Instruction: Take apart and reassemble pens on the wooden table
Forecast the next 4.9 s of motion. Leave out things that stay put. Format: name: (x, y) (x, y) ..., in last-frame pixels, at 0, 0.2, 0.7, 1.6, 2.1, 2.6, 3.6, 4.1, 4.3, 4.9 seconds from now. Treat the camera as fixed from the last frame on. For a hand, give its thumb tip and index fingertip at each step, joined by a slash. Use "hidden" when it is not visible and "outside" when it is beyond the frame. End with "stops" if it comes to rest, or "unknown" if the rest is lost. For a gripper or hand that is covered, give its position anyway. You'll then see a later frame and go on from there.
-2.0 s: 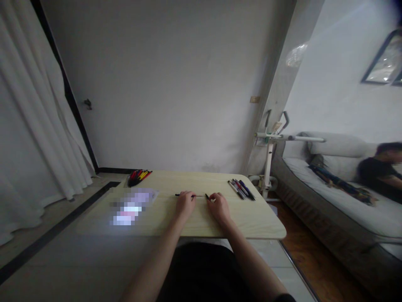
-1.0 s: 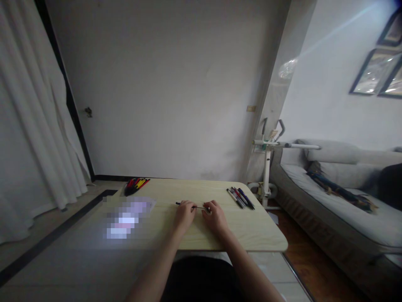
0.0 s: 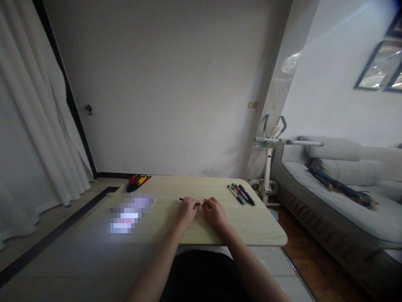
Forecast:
left hand: (198, 206)/(201, 205) (199, 206)/(202, 205) (199, 206)/(202, 205) (196, 205)/(199, 204) (195, 204)/(197, 203) (194, 204)/(196, 203) (191, 203)/(194, 202) (193, 202)/(195, 201) (194, 202)/(196, 200) (193, 201)/(196, 196)
right hand: (206, 207)/(203, 207) (205, 207)/(204, 207) (206, 207)/(204, 207) (207, 206)/(205, 207) (207, 206)/(205, 206) (208, 206)/(205, 206) (208, 205)/(206, 205) (209, 203)/(207, 204) (209, 203)/(208, 204) (217, 204)/(215, 205)

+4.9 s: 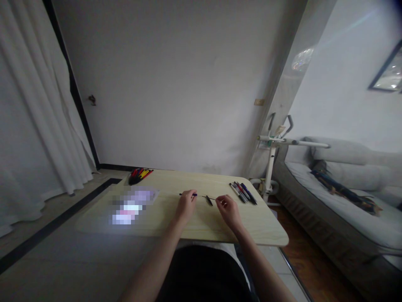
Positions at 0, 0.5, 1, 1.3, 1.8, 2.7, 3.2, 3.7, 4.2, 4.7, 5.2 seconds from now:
right hand: (219, 201)/(217, 202) (219, 200)/(218, 201) (217, 203)/(216, 204) (216, 205)/(215, 206) (216, 207)/(215, 208) (216, 208)/(215, 209) (216, 208)/(215, 209) (216, 208)/(215, 209) (216, 208)/(215, 209) (213, 203)/(214, 203) (197, 190)/(198, 187)

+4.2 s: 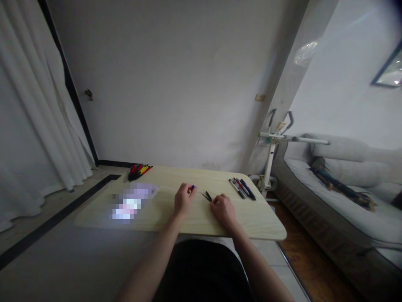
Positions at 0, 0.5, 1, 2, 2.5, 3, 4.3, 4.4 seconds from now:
dark blue pen barrel: (191, 189) (191, 191) (192, 191) (194, 192) (197, 192) (202, 189) (205, 190) (206, 191)
right hand: (215, 203)/(214, 205) (213, 199)/(213, 199) (197, 186)/(198, 183) (200, 189)/(197, 189) (207, 187)/(204, 187) (212, 186)/(209, 187) (218, 191)/(215, 192) (218, 191)/(215, 192)

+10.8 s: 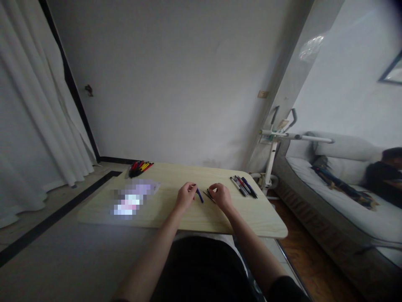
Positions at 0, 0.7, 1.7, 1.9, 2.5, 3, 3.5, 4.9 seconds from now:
right hand: (211, 190)/(210, 190) (207, 190)/(207, 191) (207, 191)/(207, 192) (207, 191)/(207, 192) (209, 194)/(209, 194) (206, 202)/(204, 200) (208, 203)/(206, 201) (210, 203)/(207, 203)

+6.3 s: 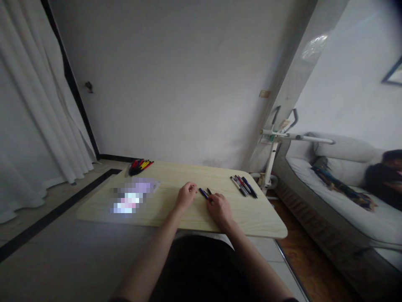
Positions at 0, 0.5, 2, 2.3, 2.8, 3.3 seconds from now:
left hand: (196, 187)/(197, 187) (196, 188)/(197, 188) (194, 185)/(195, 185) (191, 188)/(194, 186) (191, 183)/(194, 190) (191, 186)/(193, 195)
right hand: (211, 201)/(208, 201) (213, 197)/(211, 200) (224, 191)/(221, 187) (222, 197)/(217, 192) (224, 192)/(217, 198) (223, 193)/(219, 199)

